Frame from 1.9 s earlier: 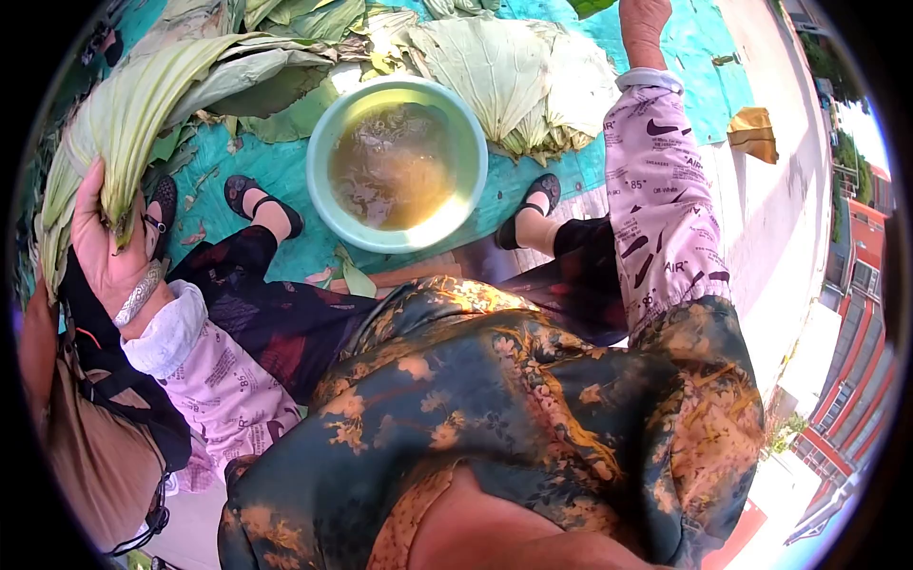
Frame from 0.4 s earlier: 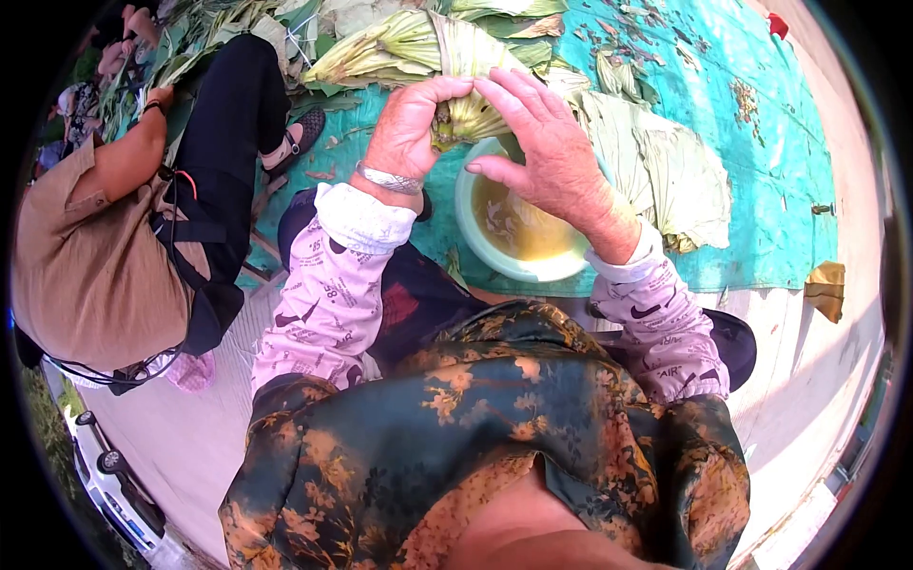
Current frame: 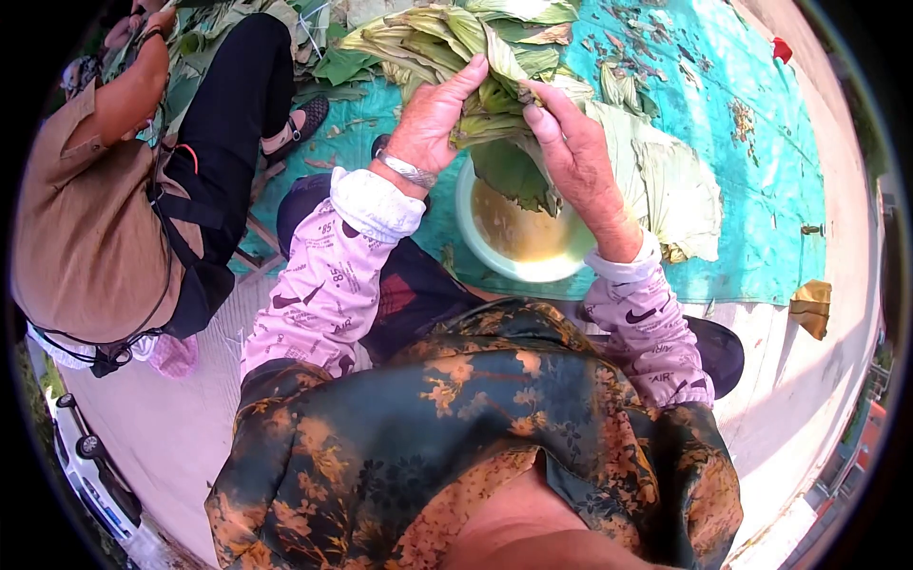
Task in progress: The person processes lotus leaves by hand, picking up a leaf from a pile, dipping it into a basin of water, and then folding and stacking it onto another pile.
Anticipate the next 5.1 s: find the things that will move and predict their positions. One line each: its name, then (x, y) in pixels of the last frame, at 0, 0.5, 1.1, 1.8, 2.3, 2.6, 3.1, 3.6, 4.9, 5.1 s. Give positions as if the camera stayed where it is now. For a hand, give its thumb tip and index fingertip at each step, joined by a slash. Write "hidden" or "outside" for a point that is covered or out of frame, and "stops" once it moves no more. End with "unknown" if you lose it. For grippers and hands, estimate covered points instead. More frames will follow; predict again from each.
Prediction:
bundle of folded lotus leaves: (454, 60) (467, 63) (461, 70) (371, 84) (364, 99) (365, 107) (359, 108) (362, 103) (409, 47) (418, 43)
large dark-edged lotus leaf: (506, 60) (537, 83) (621, 111) (562, 168) (551, 178) (547, 190) (542, 198) (542, 211) (658, 166) (659, 167)
left hand: (482, 62)/(498, 62) (509, 91)/(516, 81) (434, 54)/(442, 48) (357, 24)/(376, 20) (367, 22)/(383, 15) (374, 24)/(391, 16) (362, 28)/(375, 25) (362, 26)/(377, 22) (351, 21)/(363, 26) (358, 19)/(368, 22)
right hand: (528, 115)/(530, 88) (551, 113)/(553, 96) (685, 115)/(686, 99) (535, 223)/(527, 200) (523, 240)/(513, 217) (513, 240)/(508, 226) (581, 174)/(573, 170) (580, 206)/(579, 198) (649, 211)/(641, 188) (646, 212)/(638, 190)

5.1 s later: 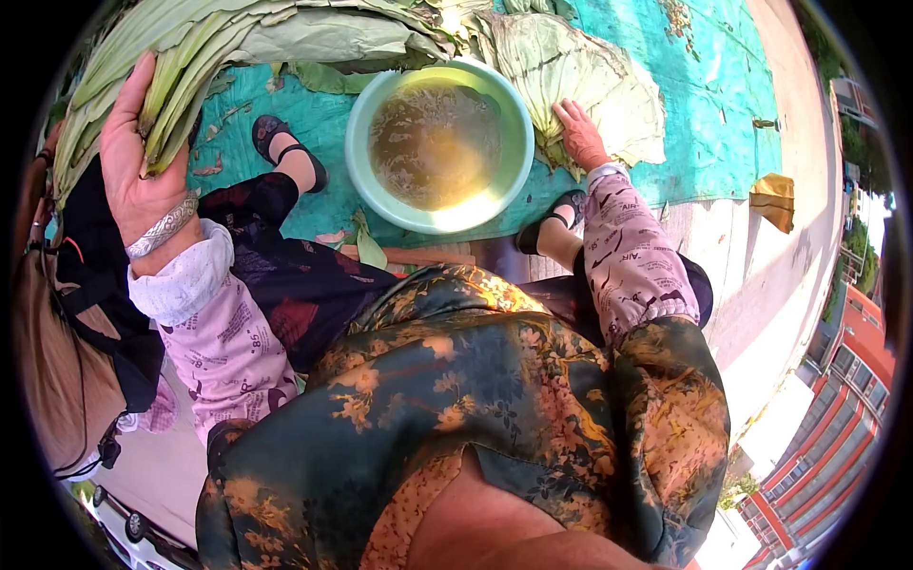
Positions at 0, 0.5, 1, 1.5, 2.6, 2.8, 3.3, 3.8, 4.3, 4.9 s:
bundle of folded lotus leaves: (214, 43) (244, 47) (241, 43) (270, 59) (201, 134) (207, 127) (202, 136) (220, 74) (239, 34) (256, 21)
large dark-edged lotus leaf: (573, 78) (540, 110) (540, 110) (540, 110) (540, 110) (540, 110) (540, 110) (540, 110) (540, 110) hidden
bright green lotus leaf: hidden hidden (164, 74) hidden (448, 131) (448, 137) (393, 179) (421, 157) (608, 70) (608, 89)
left hand: (137, 61)/(154, 54) (197, 54)/(212, 36) (310, 68)/(306, 28) (260, 59)/(267, 37) (176, 62)/(195, 39) (180, 53)/(203, 31) (175, 61)/(197, 45) (171, 61)/(186, 49) (168, 60)/(183, 50) (186, 47)/(203, 40)
right hand: (570, 126)/(557, 104) (559, 36)/(558, 21) (296, 57)/outside outside (438, 180)/(423, 163) (433, 178)/(419, 167) (445, 132)/(437, 121) (479, 118)/(478, 113) (674, 29)/(668, 19) (607, 139)/(601, 120)

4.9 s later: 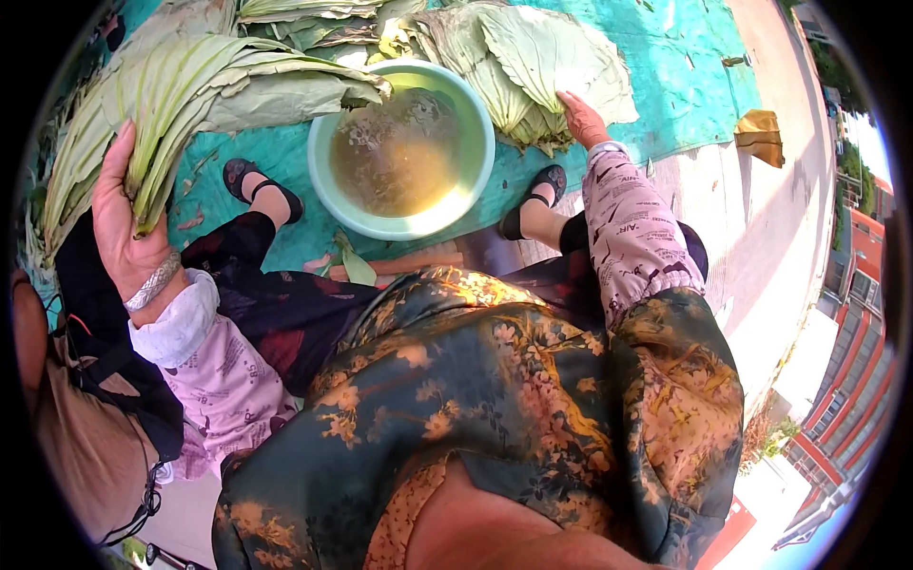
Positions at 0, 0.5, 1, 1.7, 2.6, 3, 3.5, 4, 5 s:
bundle of folded lotus leaves: (178, 88) (179, 116) (164, 126) (197, 124) (143, 214) (144, 218) (149, 211) (149, 207) (144, 157)
bright green lotus leaf: (542, 54) (511, 58) stops
small green lotus leaf: hidden hidden hidden (294, 23) (411, 125) (423, 127) (432, 142) (441, 113) (500, 107)
left hand: (124, 131)/(138, 119) (156, 129)/(166, 112) (163, 117)/(181, 93) (168, 116)/(186, 94) (82, 174)/(104, 136) (81, 176)/(103, 132) (88, 164)/(112, 127) (90, 163)/(110, 130) (91, 168)/(109, 153)
right hand: (570, 107)/(559, 90) (483, 23)/(482, 5) (233, 160)/(205, 88) (330, 2)/outside (415, 168)/(397, 158) (413, 176)/(398, 162) (440, 128)/(440, 126) (461, 94)/(453, 84) (572, 116)/(581, 120)

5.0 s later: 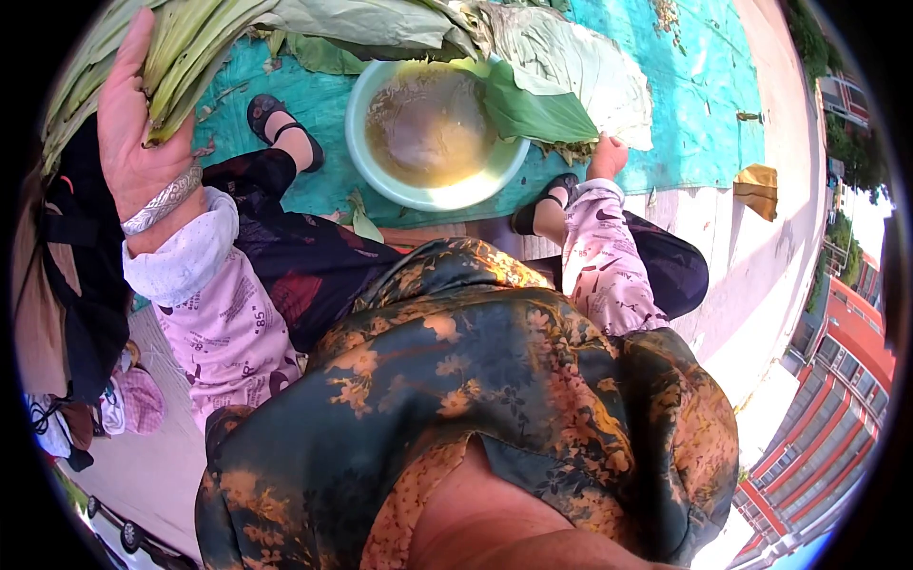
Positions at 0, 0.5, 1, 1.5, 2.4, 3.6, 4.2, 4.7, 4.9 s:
bundle of folded lotus leaves: (207, 31) (218, 19) (226, 28) (223, 31) (231, 44) (270, 7) (280, 1) stops
small green lotus leaf: (535, 108) (514, 103) (515, 105) (516, 106) (526, 98) (536, 91) (622, 58) (570, 56) (570, 57)
left hand: (144, 21)/(170, 14) (145, 22)/(178, 9) (146, 29)/(174, 19) (141, 35)/(175, 19) (139, 58)/(152, 30) (168, 5)/outside (165, 9)/(199, 2) (169, 2)/outside (167, 4)/outside
right hand: (601, 132)/(608, 137) (525, 85)/(526, 83) (527, 85)/(529, 81) (529, 80)/(530, 80) (538, 67)/(538, 69) (574, 82)/(578, 82) (668, 57)/(676, 62) (546, 78)/(547, 73) (535, 88)/(536, 86)

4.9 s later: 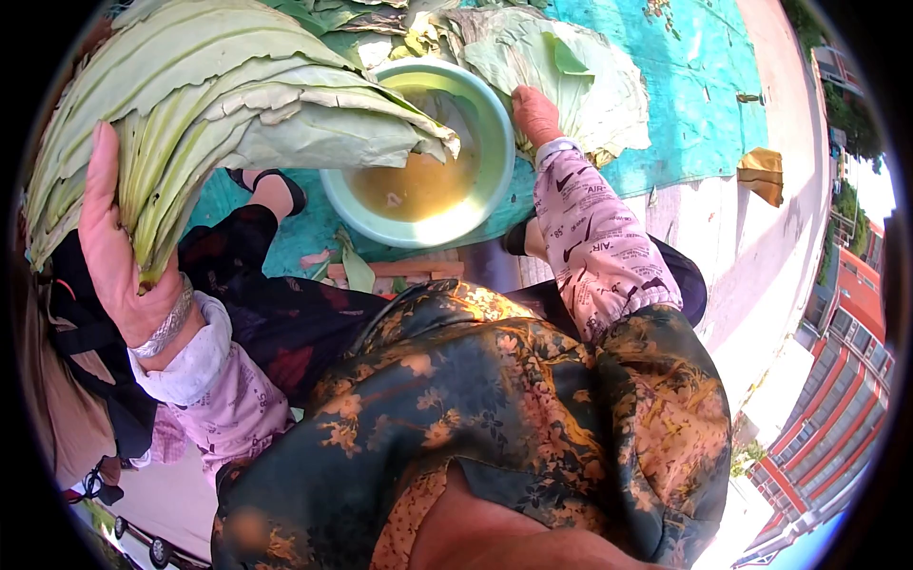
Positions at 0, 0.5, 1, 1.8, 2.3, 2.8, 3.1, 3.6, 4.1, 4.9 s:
bundle of folded lotus leaves: (207, 100) (210, 104) (198, 116) (165, 189) (200, 135) (268, 101) (215, 131) (152, 194) (164, 213) (171, 212)
small green lotus leaf: (545, 68) (532, 99) stops
brown-patched lotus leaf: hidden hidden hidden hidden (189, 67) (387, 36) (443, 43) (407, 127) (413, 135) (417, 150)
left hand: (101, 144)/(134, 115) (96, 149)/(130, 113) (89, 154)/(123, 114) (92, 198)/(121, 152) (231, 131)/(235, 91) (288, 124)/(289, 90) (174, 128)/(183, 115) (109, 161)/(120, 150) (119, 160)/(126, 145) (130, 150)/(143, 131)
right hand: (516, 100)/(516, 96) (503, 101)/(502, 102) (476, 57)/(469, 42) (462, 56)/(462, 43) (257, 117)/(267, 58) (406, 19)/(387, 15) (518, 40)/(521, 21) (444, 163)/(415, 152) (428, 183)/(408, 165) (433, 150)/(432, 145)

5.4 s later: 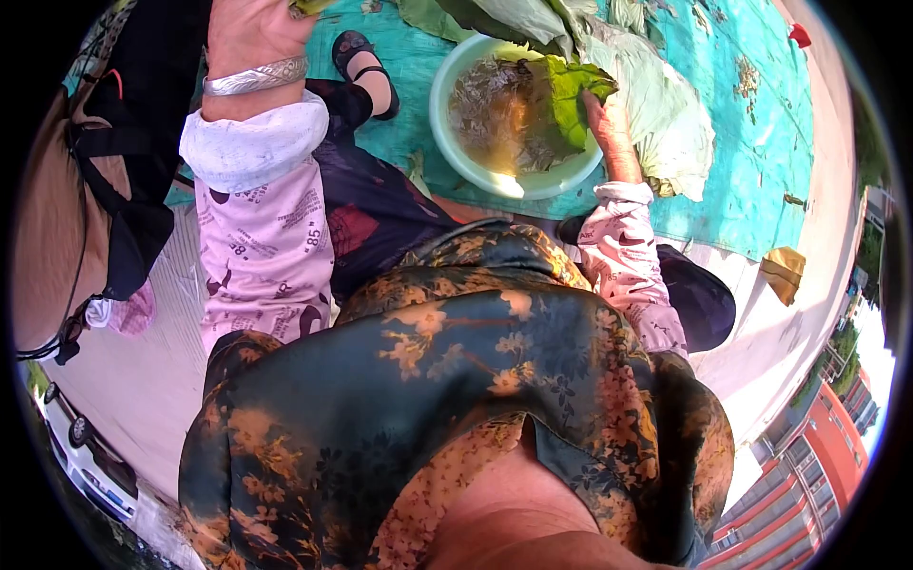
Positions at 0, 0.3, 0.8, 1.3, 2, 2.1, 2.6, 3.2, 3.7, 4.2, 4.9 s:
bundle of folded lotus leaves: (308, 6) (308, 11) (517, 27) (520, 31) (523, 34) (521, 40) (530, 40) outside outside outside outside
brown-patched lotus leaf: (561, 97) (561, 102) (557, 109) (555, 113) (552, 114) (553, 114) (559, 105) (609, 78) (731, 82) (666, 114) (664, 112)
right hand: (585, 92)/(587, 87) (598, 101)/(600, 87) (591, 101)/(594, 101) (585, 102)/(589, 106) (588, 100)/(588, 103) (586, 99)/(587, 105) (599, 87)/(602, 91) (658, 78)/(650, 69) (790, 97)/(791, 94) (652, 146)/(651, 123) (647, 151)/(646, 126)

